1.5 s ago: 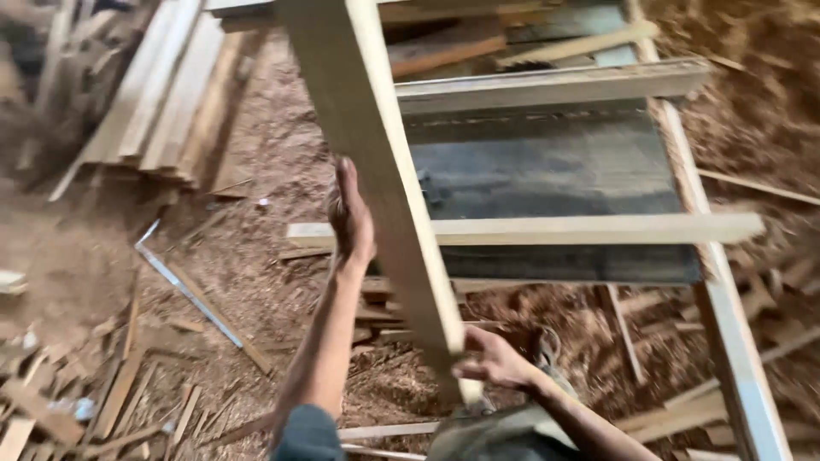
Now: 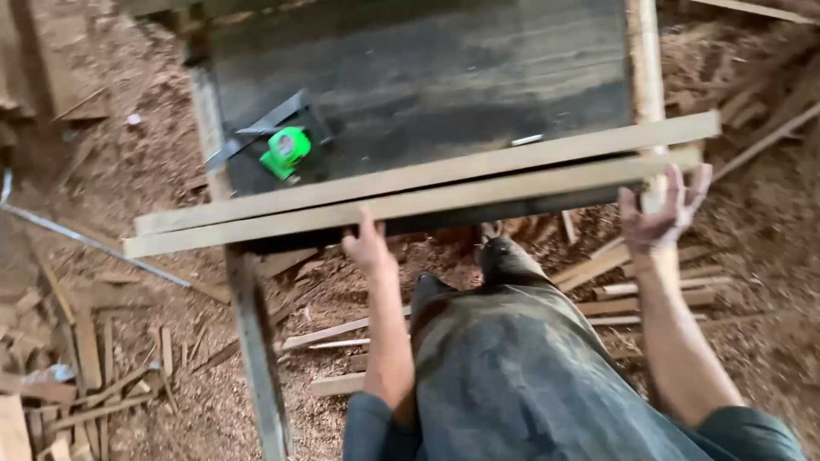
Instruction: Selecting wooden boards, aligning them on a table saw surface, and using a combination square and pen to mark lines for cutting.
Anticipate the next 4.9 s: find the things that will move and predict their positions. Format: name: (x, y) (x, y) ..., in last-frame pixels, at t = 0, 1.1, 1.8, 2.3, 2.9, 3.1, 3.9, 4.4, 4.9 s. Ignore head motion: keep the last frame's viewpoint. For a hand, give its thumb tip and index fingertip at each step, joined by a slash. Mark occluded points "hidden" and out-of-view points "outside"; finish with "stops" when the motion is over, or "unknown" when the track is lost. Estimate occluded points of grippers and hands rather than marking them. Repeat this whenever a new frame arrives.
long pale wooden board: (416, 205) (409, 201) (453, 206) (465, 204) (462, 206) (476, 203) (466, 203) (477, 194) (467, 202)
long pale wooden board: (429, 172) (410, 181) (454, 186) (465, 185) (459, 187) (473, 183) (468, 182) (477, 173) (463, 183)
left hand: (363, 212)/(352, 228) (460, 206)/(449, 167) (502, 215)/(481, 170) (506, 213)/(478, 168) (478, 216)/(471, 170) (502, 208)/(485, 165) (485, 221)/(475, 170) (487, 218)/(473, 170) (497, 216)/(483, 168)
right hand: (630, 188)/(670, 166) (690, 155)/(705, 139) (814, 134)/(775, 139) (759, 98)/(729, 106) (813, 64)/(762, 77) (799, 79)/(760, 92) (730, 160)/(732, 151) (746, 159)/(744, 152) (726, 151)/(737, 138)

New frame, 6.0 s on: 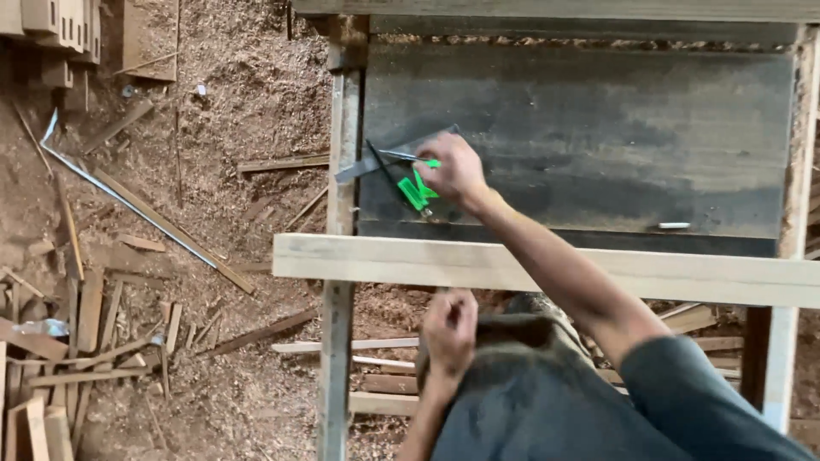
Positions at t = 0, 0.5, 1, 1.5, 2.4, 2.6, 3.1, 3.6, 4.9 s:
long pale wooden board: (564, 280) (564, 280) (578, 300) outside hidden hidden hidden hidden hidden
long pale wooden board: (564, 261) (564, 261) (579, 277) outside hidden hidden hidden hidden hidden
pen: (404, 156) (506, 276) (650, 445) outside outside outside outside outside outside
left hand: (465, 298)/(469, 298) (449, 305)/(449, 297) (535, 308)/(556, 257) outside outside outside outside outside outside
right hand: (419, 166)/(422, 158) (503, 89)/(515, 86) outside/(672, 460) outside outside outside outside outside outside

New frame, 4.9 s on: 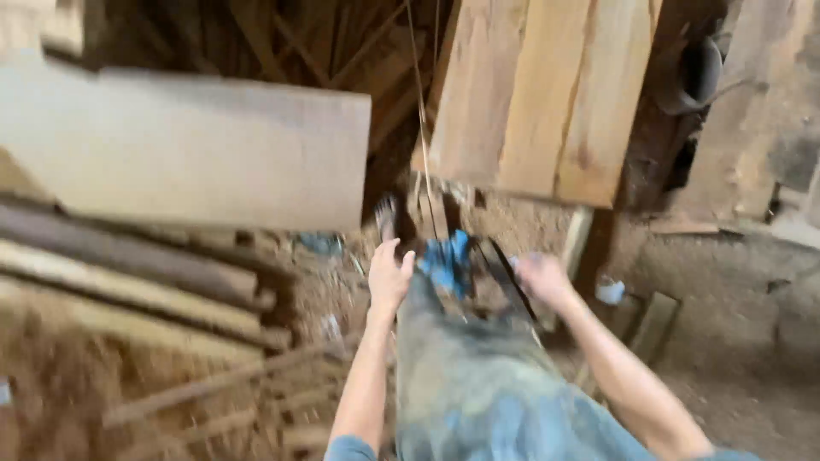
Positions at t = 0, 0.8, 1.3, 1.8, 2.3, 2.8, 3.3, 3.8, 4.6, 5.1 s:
pen: (515, 264) (405, 186) (356, 152) (408, 121) (595, 183) (530, 171) (479, 161) (438, 154) (544, 84) hidden
wide plywood panel: (205, 151) (197, 233) (201, 269) (217, 256) (224, 219) (203, 243) (208, 257) (217, 251) (218, 202) (232, 175)
short board with tenon ends: hidden (360, 101) (360, 101) (387, 94) (506, 137) (520, 80) (520, 80) (520, 80) (535, 74) (520, 89)
short board with tenon ends: hidden hidden hidden hidden hidden hidden (353, 110) (415, 146) (518, 80) (502, 95)
left hand: (409, 252)/(400, 241) (327, 172)/(333, 173) (336, 218)/(339, 211) (335, 200)/(338, 193) (348, 132)/(337, 146) (349, 159)/(341, 168) (338, 149)/(336, 163) (340, 156)/(331, 166) (346, 106)/(339, 115) (400, 103)/(392, 99)
right hand: (519, 274)/(515, 272) (420, 192)/(419, 201) (337, 156)/(346, 159) (394, 146)/(389, 131) (559, 192)/(555, 196) (488, 155)/(490, 154) (341, 96)/(371, 90) (425, 164)/(432, 147) (514, 97)/(549, 84) (505, 114)/(513, 115)

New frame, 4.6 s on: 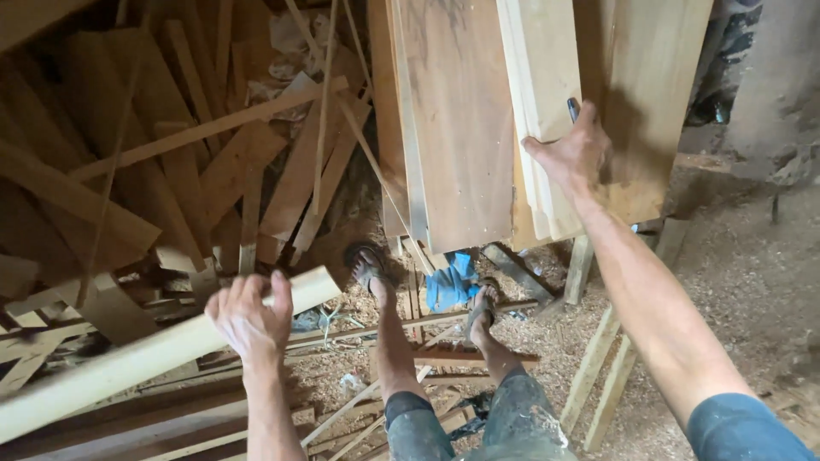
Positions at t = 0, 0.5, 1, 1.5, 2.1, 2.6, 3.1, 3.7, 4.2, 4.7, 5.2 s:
wide plywood panel: (154, 359) (152, 340) (160, 314) (160, 314) (160, 314) (160, 314) hidden hidden hidden hidden hidden
short board with tenon ends: (557, 102) (556, 173) (621, 386) outside outside outside outside outside outside outside outside
short board with tenon ends: (525, 109) (521, 173) outside outside outside outside outside outside outside outside outside
left hand: (276, 274)/(272, 290) (374, 285)/(355, 274) outside unknown
right hand: (527, 142)/(580, 109) (541, 221)/(545, 201) (592, 381)/(596, 346) unknown

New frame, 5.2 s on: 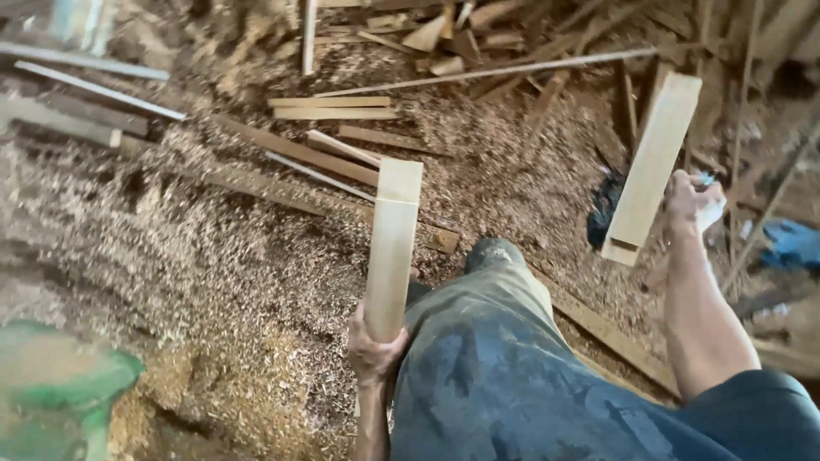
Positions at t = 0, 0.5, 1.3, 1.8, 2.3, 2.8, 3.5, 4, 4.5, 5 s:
short board with tenon ends: (652, 166) (482, 210) hidden hidden hidden hidden hidden hidden hidden hidden
short board with tenon ends: (389, 269) (277, 335) outside outside outside outside outside outside outside outside
left hand: (406, 328)/(358, 303) (288, 391)/(274, 364) outside outside outside outside outside outside outside outside
right hand: (679, 175)/(676, 183) (328, 280)/(333, 271) outside outside outside outside outside outside outside outside

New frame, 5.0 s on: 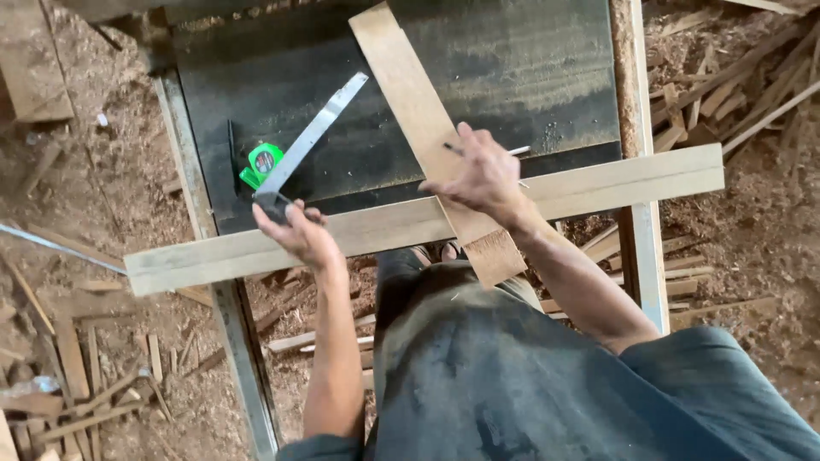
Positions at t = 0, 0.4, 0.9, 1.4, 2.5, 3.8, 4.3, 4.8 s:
pen: (455, 150) (517, 171) (638, 275) (750, 251) (721, 254) (734, 209) stops
metal try square: (301, 147) (348, 107) (329, 79) stops
short board with tenon ends: (437, 143) (478, 166) (565, 205) (692, 185) (678, 199) (688, 193) stops
left hand: (291, 210)/(261, 205) (369, 160)/(330, 143) (564, 124)/(547, 131) (730, 118)/(691, 124) (659, 160)/(731, 156) (666, 156)/(734, 150) stops
right hand: (426, 188)/(462, 133) (494, 195)/(484, 172) (614, 264)/(612, 250) (743, 237)/(736, 226) (717, 245)/(714, 232) (734, 199)/(722, 189) stops

